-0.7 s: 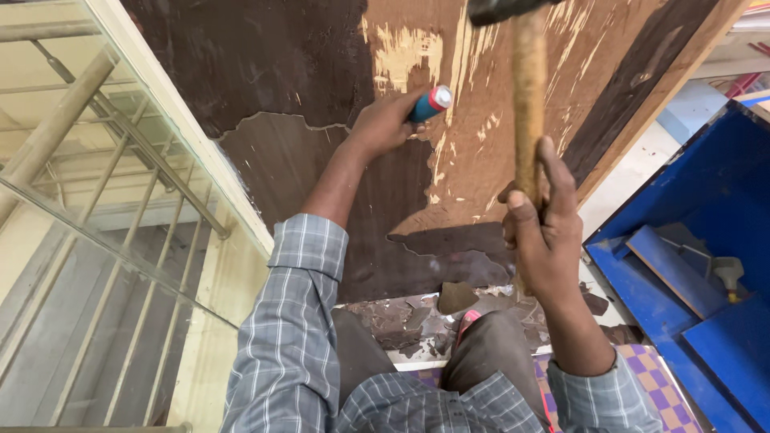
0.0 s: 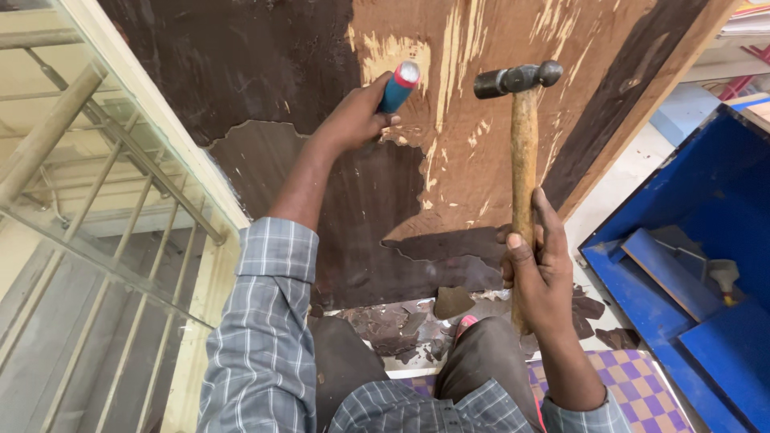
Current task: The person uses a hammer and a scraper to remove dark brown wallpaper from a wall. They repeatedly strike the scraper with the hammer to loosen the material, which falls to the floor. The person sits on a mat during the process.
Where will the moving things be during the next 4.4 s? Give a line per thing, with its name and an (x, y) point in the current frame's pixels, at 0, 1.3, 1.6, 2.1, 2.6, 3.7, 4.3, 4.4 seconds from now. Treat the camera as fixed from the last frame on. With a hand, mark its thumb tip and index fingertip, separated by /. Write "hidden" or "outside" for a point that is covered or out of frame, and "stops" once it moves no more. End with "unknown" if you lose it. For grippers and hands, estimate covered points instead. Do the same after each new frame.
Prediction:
ball-peen hammer with wooden handle: (525, 180) (536, 231) (506, 238) (510, 243) (478, 311) (425, 348) (487, 344) (507, 335)
scraper with blue and red handle: (385, 102) (424, 154) (421, 153) (393, 161) (414, 283) (378, 316) (418, 321) (446, 305)
left hand: (399, 119)/(396, 76) (438, 159)/(440, 145) (435, 158)/(440, 140) (408, 165)/(421, 138) (420, 289)/(430, 279) (394, 321)/(386, 311) (429, 328)/(431, 309) (450, 310)/(458, 299)
right hand: (513, 239)/(542, 193) (524, 261)/(551, 233) (499, 256)/(518, 228) (506, 259)/(522, 232) (465, 322)/(464, 325) (418, 370)/(423, 357) (476, 354)/(477, 351) (494, 347)/(497, 345)

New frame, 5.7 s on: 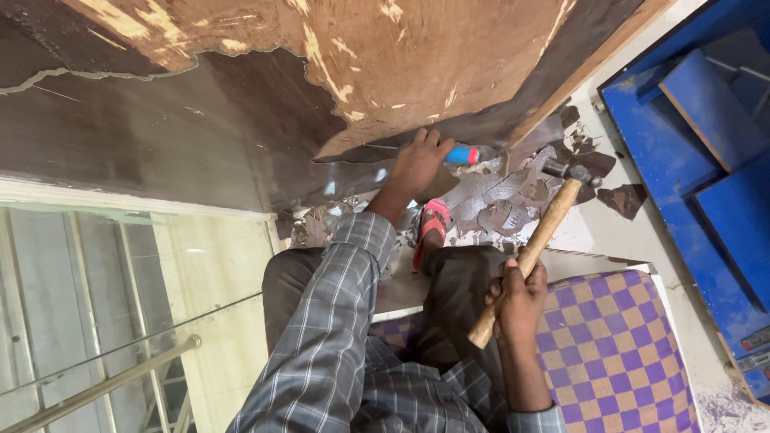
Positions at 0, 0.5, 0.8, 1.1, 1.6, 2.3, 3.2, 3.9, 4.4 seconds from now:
ball-peen hammer with wooden handle: (535, 245) (483, 245) (499, 252) (501, 255) (489, 258) (467, 262) (526, 266) (476, 295) (457, 318)
scraper with blue and red handle: (427, 153) (407, 167) (430, 180) (429, 180) (423, 183) (415, 183) (432, 146) outside (259, 51)
left hand: (438, 154)/(448, 143) (423, 168)/(432, 157) (442, 187)/(452, 181) (444, 186)/(452, 178) (435, 189)/(442, 185) (431, 189)/(435, 187) (458, 166)/(475, 125) (389, 57)/outside (345, 111)/(339, 46)
right hand: (512, 261)/(519, 255) (469, 253)/(473, 254) (483, 258)/(489, 261) (486, 259)/(492, 263) (479, 261)/(479, 261) (458, 264)/(455, 263) (501, 286)/(503, 279) (436, 342)/(450, 309) (416, 372)/(431, 323)

